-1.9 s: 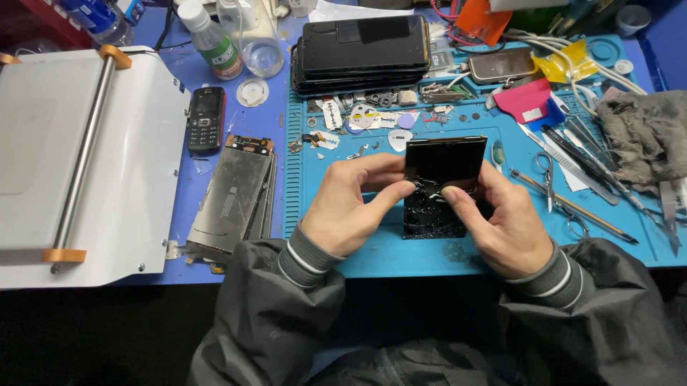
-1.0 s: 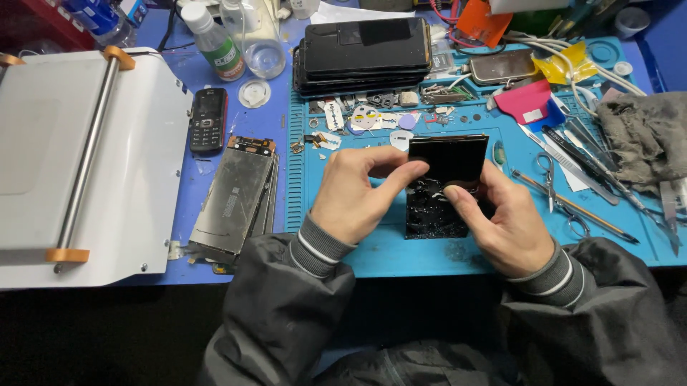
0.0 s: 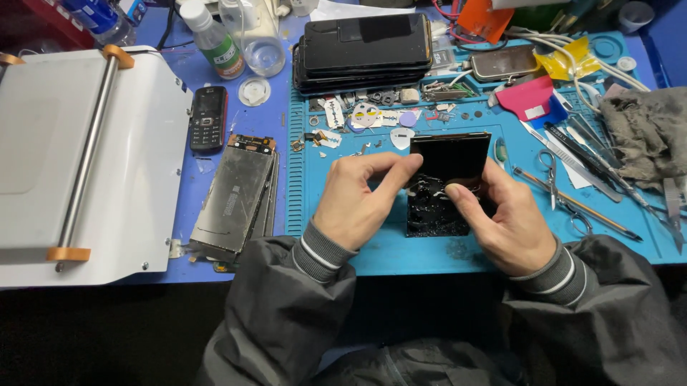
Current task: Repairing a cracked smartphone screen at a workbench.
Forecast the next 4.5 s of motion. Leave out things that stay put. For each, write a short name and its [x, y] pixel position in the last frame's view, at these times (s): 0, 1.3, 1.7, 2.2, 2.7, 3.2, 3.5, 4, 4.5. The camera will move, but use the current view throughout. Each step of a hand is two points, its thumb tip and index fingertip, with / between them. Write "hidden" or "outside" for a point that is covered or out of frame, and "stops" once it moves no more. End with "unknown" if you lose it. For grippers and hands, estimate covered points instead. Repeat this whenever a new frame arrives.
left hand: [414, 162]/[421, 176] [417, 173]/[422, 173] [425, 161]/[426, 168] [427, 192]/[426, 172] [433, 182]/[431, 182] [427, 176]/[425, 185] [435, 175]/[429, 182] [434, 194]/[431, 180] [436, 186]/[436, 185]

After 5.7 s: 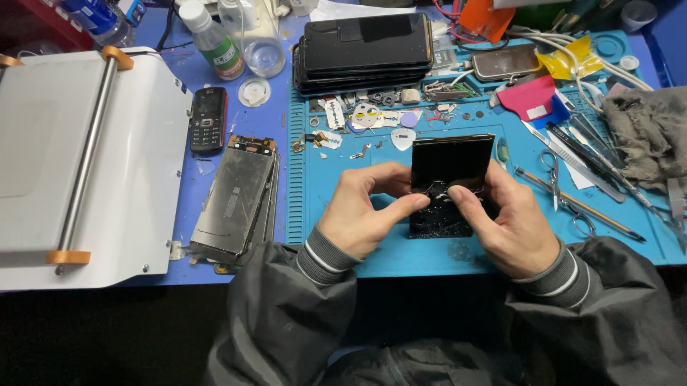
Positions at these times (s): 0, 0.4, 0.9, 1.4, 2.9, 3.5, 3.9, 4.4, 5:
left hand: [430, 199]/[428, 182] [421, 179]/[420, 177] [418, 164]/[421, 166] [419, 181]/[423, 177] [421, 167]/[426, 178] [442, 166]/[436, 187] [442, 191]/[439, 189] [432, 194]/[429, 188] [427, 193]/[430, 189]
right hand: [452, 184]/[452, 180] [451, 185]/[451, 181] [452, 184]/[451, 179] [452, 184]/[451, 179] [453, 184]/[450, 173] [451, 186]/[450, 178] [454, 184]/[451, 177] [453, 185]/[450, 178] [465, 168]/[448, 163]

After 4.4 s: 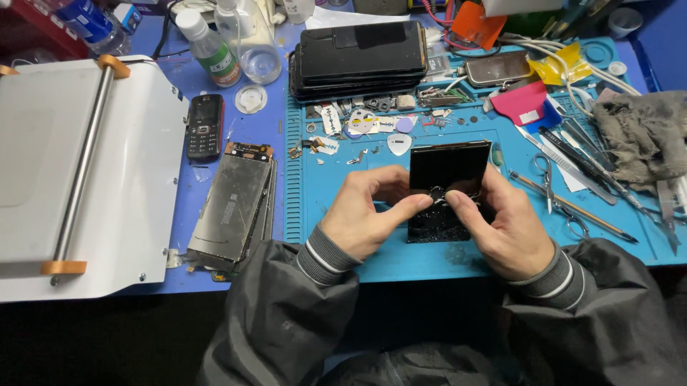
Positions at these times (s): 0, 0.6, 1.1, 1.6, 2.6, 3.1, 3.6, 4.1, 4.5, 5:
right hand: [449, 190]/[446, 183] [461, 173]/[444, 168] [427, 184]/[437, 168] [423, 171]/[445, 160] [431, 189]/[443, 177] [428, 193]/[443, 174] [441, 193]/[446, 168] [443, 188]/[447, 169] [437, 175]/[446, 187] [435, 214]/[442, 192]

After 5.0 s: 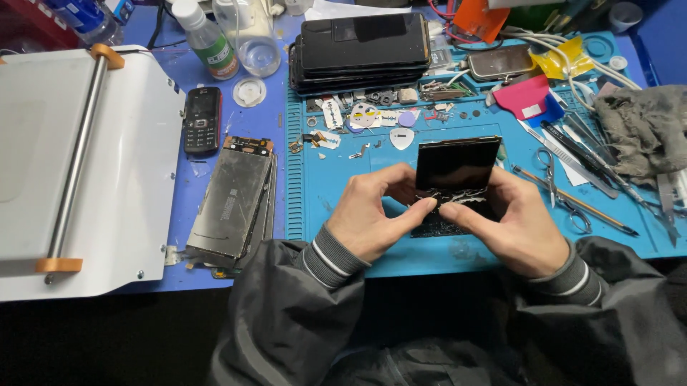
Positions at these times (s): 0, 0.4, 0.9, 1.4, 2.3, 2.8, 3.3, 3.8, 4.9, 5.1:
right hand: [438, 209]/[446, 187] [446, 193]/[448, 181] [441, 188]/[445, 181] [440, 185]/[445, 183] [442, 204]/[445, 186] [446, 198]/[446, 186] [444, 196]/[448, 189] [452, 188]/[453, 184] [457, 191]/[459, 181] [467, 197]/[460, 186]

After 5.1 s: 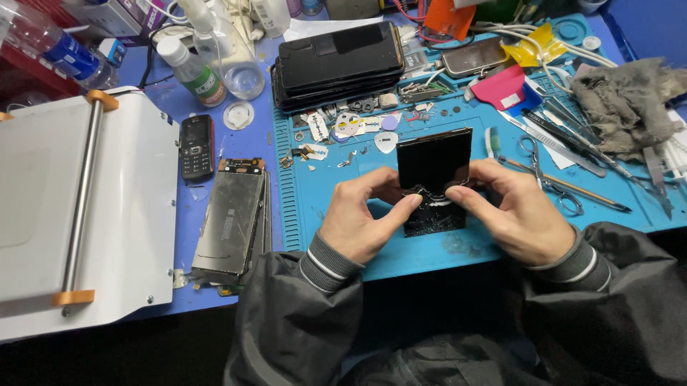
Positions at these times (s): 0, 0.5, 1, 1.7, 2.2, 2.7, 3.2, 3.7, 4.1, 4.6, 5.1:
right hand: [453, 192]/[445, 182] [456, 188]/[451, 184] [455, 185]/[454, 180] [469, 190]/[458, 185] [469, 187]/[461, 181] [464, 178]/[461, 174] [460, 165]/[459, 170] [467, 156]/[457, 157] [482, 167]/[467, 166] [474, 195]/[467, 191] [475, 171]/[460, 176]

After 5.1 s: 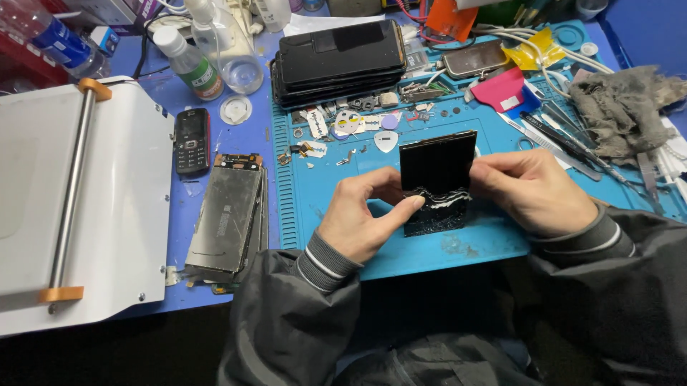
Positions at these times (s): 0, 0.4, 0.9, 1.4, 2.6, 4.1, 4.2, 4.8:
right hand: [474, 173]/[459, 177] [482, 180]/[483, 174] [476, 188]/[475, 185] [475, 187]/[471, 183] [476, 166]/[477, 170] [478, 136]/[480, 144] [474, 152]/[474, 162] [477, 134]/[479, 144]

